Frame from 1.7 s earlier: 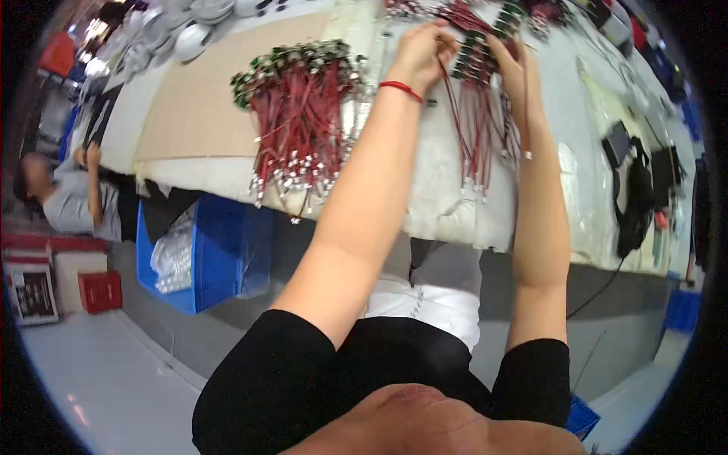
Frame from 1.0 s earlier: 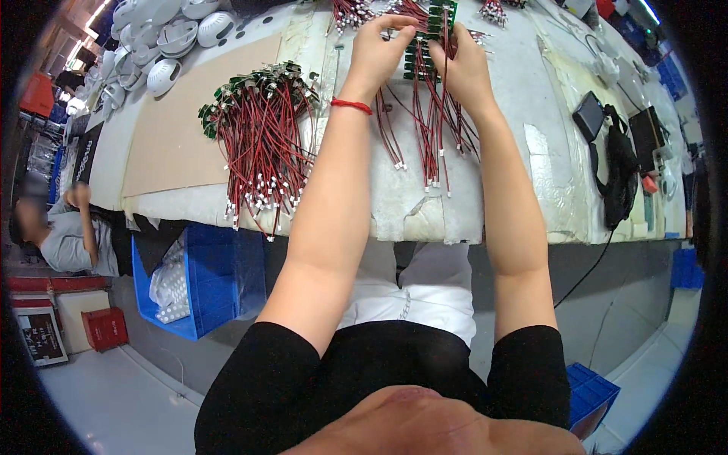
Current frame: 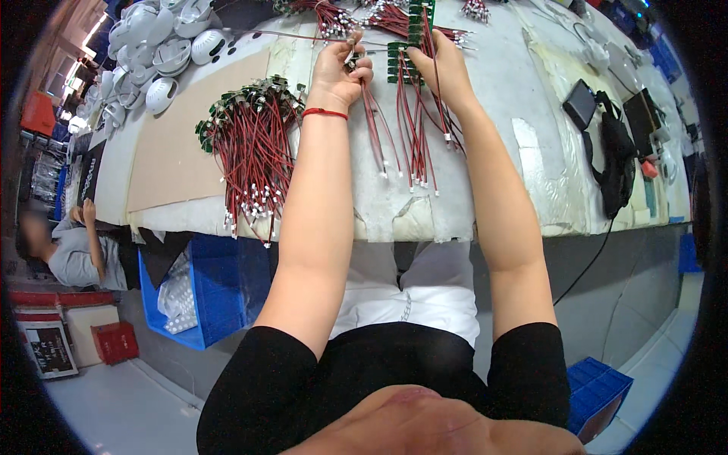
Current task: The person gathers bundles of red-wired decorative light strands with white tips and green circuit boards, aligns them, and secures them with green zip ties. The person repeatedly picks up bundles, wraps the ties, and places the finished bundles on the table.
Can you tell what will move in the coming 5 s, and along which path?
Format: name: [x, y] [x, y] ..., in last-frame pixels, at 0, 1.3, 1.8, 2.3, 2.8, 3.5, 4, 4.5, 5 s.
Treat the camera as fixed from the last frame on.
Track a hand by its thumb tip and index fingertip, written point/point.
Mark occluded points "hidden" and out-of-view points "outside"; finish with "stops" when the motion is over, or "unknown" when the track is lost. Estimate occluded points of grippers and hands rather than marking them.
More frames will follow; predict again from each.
green circuit board strip: [414, 41] [413, 41] [414, 40] [412, 39] [423, 42] [431, 41] stops
small bunch of red-wired boards: [372, 116] [335, 89] [362, 108] [379, 110] [388, 108] [400, 105] [399, 108] [414, 104] [417, 105]
left hand: [349, 39]/[359, 36] outside [369, 53]/[381, 47] [402, 44]/[398, 43] [411, 47]/[407, 48] [414, 56]/[412, 53] [407, 62]/[407, 55] [405, 62]/[404, 58] [410, 66]/[407, 63]
right hand: [411, 48]/[421, 38] [410, 50]/[419, 40] [411, 49]/[417, 39] [409, 51]/[416, 44] [413, 56]/[420, 41] [427, 48]/[429, 40] [427, 50]/[435, 39] stops

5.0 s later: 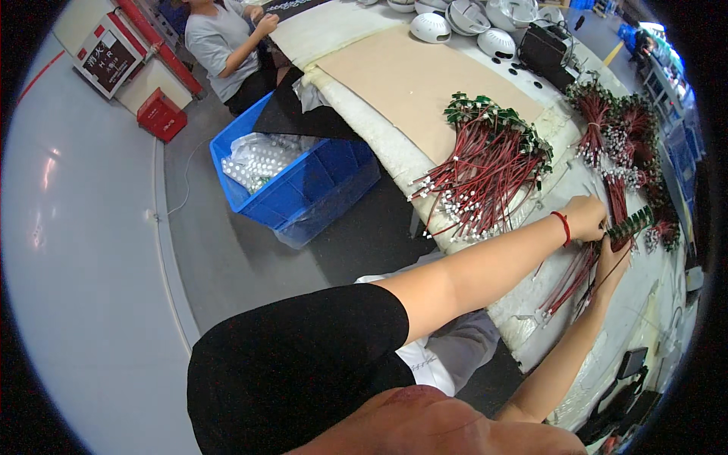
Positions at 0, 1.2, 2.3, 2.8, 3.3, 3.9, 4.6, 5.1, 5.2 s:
green circuit board strip: [618, 231] [614, 232] [614, 228] [617, 224] [624, 224] [615, 216] [591, 219] [594, 254] [594, 254]
small bunch of red-wired boards: [573, 256] [572, 260] [571, 258] [563, 263] [558, 256] [553, 246] [554, 227] stops
left hand: [596, 231]/[596, 226] [595, 232]/[592, 225] [589, 229]/[590, 222] [588, 226]/[587, 224] [594, 230]/[591, 220] [573, 213]/[578, 205] [606, 191]/[606, 195] [618, 231]/[615, 225] [621, 231]/[620, 225]
right hand: [608, 234]/[618, 231] [602, 236]/[616, 235] [596, 230]/[603, 229] [593, 233]/[602, 230] [599, 227]/[604, 225] [589, 233]/[599, 226] [625, 236]/[608, 218] [625, 239]/[621, 228] [624, 238]/[622, 228]

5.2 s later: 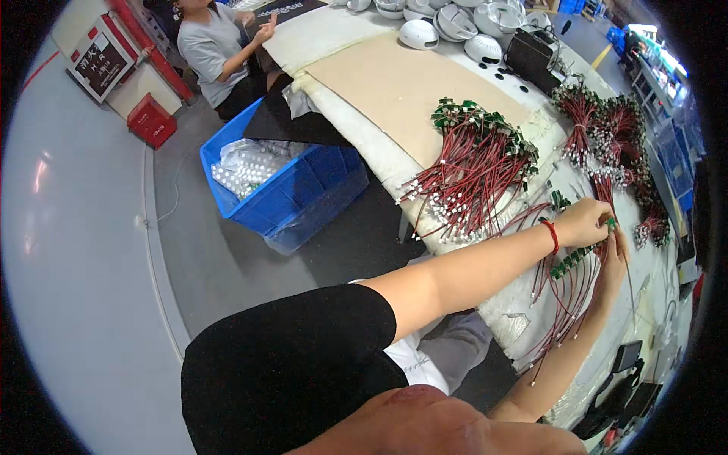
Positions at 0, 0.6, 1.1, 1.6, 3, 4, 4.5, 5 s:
green circuit board strip: [582, 250] [591, 248] [591, 241] [598, 248] [591, 245] [590, 246] [584, 241] [582, 233]
left hand: [609, 226]/[607, 220] [620, 220]/[621, 213] [615, 214]/[616, 209] [621, 220]/[620, 217] [617, 212]/[608, 211] [608, 228]/[612, 224] [604, 222]/[610, 217] [598, 207]/[605, 205]
right hand: [612, 233]/[610, 224] [626, 232]/[625, 226] [621, 227]/[620, 227] [626, 230]/[625, 227] [618, 227]/[617, 225] [617, 231]/[615, 229] [612, 226]/[611, 227] [601, 223]/[599, 224]

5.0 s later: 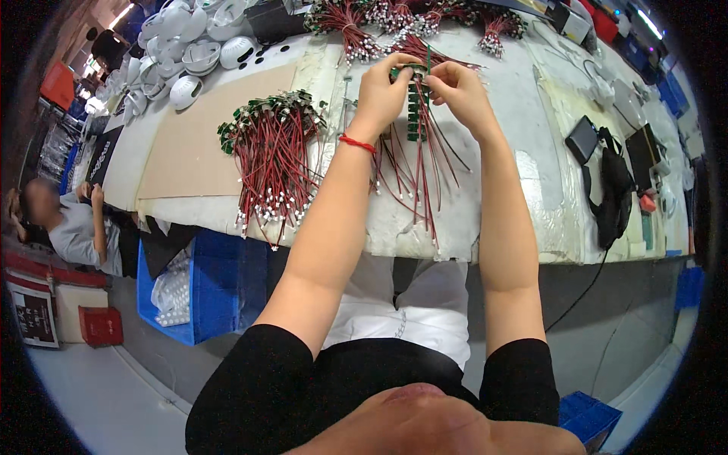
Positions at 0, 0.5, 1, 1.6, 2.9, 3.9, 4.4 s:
green circuit board strip: [419, 102] [421, 102] [422, 100] [424, 101] [435, 79] [422, 85] [430, 81]
left hand: [410, 70]/[416, 61] [404, 72]/[410, 69] [408, 81]/[413, 80] [355, 44]/[390, 40] [425, 79]/[425, 70] [417, 74]/[418, 71] [418, 74]/[418, 69]
right hand: [427, 79]/[428, 80] [427, 83]/[428, 85] [424, 85]/[426, 84] [429, 86]/[430, 86] [442, 74]/[444, 76] [434, 74]/[435, 75] [433, 77]/[435, 76]

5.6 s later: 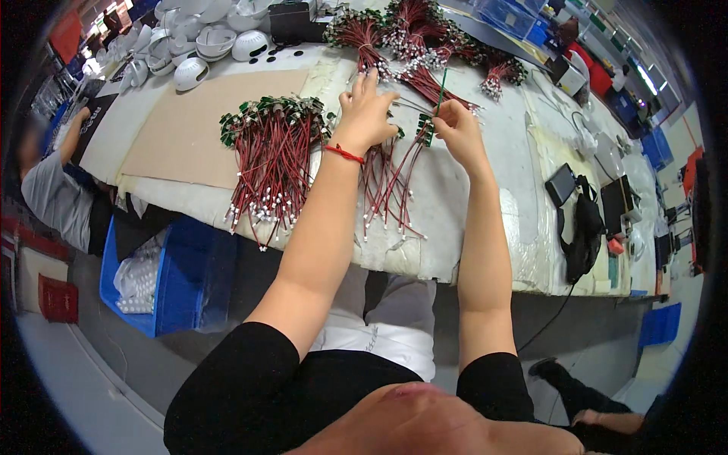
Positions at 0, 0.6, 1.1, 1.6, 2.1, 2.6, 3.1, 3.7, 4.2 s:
green circuit board strip: [436, 111] [407, 113] [414, 100] [425, 119] [433, 102] [426, 107] [422, 104] [425, 102] [415, 101]
left hand: [393, 125]/[396, 97] [402, 109]/[412, 105] [401, 108]/[408, 104] [410, 122]/[419, 112] [413, 122]/[420, 117] [411, 123]/[412, 117] [409, 121]/[409, 124] [402, 128]/[415, 119] [358, 120]/[357, 112]
right hand: [435, 119]/[436, 114] [420, 114]/[419, 109] [414, 117]/[422, 116] [431, 119]/[434, 115] [434, 127]/[437, 122] [429, 128]/[431, 127] [425, 126]/[429, 124] [424, 132]/[425, 132] [411, 133]/[413, 135]

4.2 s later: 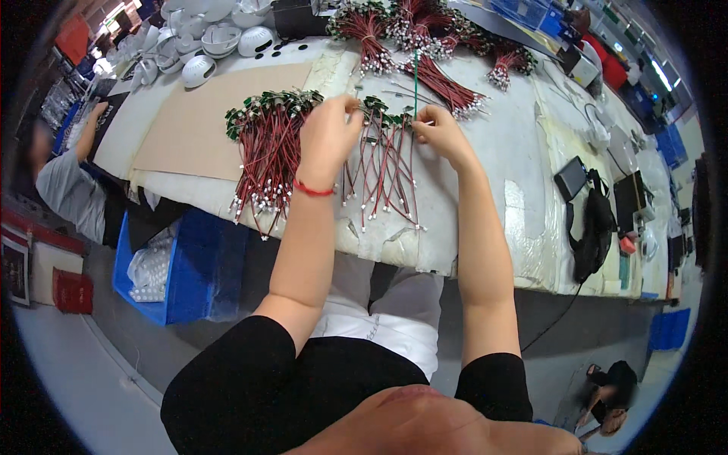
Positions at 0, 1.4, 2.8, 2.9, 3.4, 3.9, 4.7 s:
green circuit board strip: [416, 91] [411, 88] [456, 69] [449, 68] [400, 94] [382, 90] [384, 89]
small bunch of red-wired boards: [383, 157] [374, 154] [323, 133] [321, 137] [320, 156] hidden hidden
large pile of red-wired boards: [271, 154] [271, 154] [271, 154] [271, 154] [265, 146] [290, 149] [285, 137]
left hand: [356, 112]/[356, 103] [383, 134]/[347, 112] [318, 119]/[308, 88] [314, 125]/[304, 91] [330, 135]/[292, 94] [293, 123]/[237, 124] [299, 158]/[245, 121]
right hand: [413, 123]/[415, 125] [393, 112]/[395, 115] [433, 96]/[431, 97] [425, 99]/[424, 102] [394, 119]/[395, 120] [381, 128]/[383, 129] [386, 127]/[388, 128]

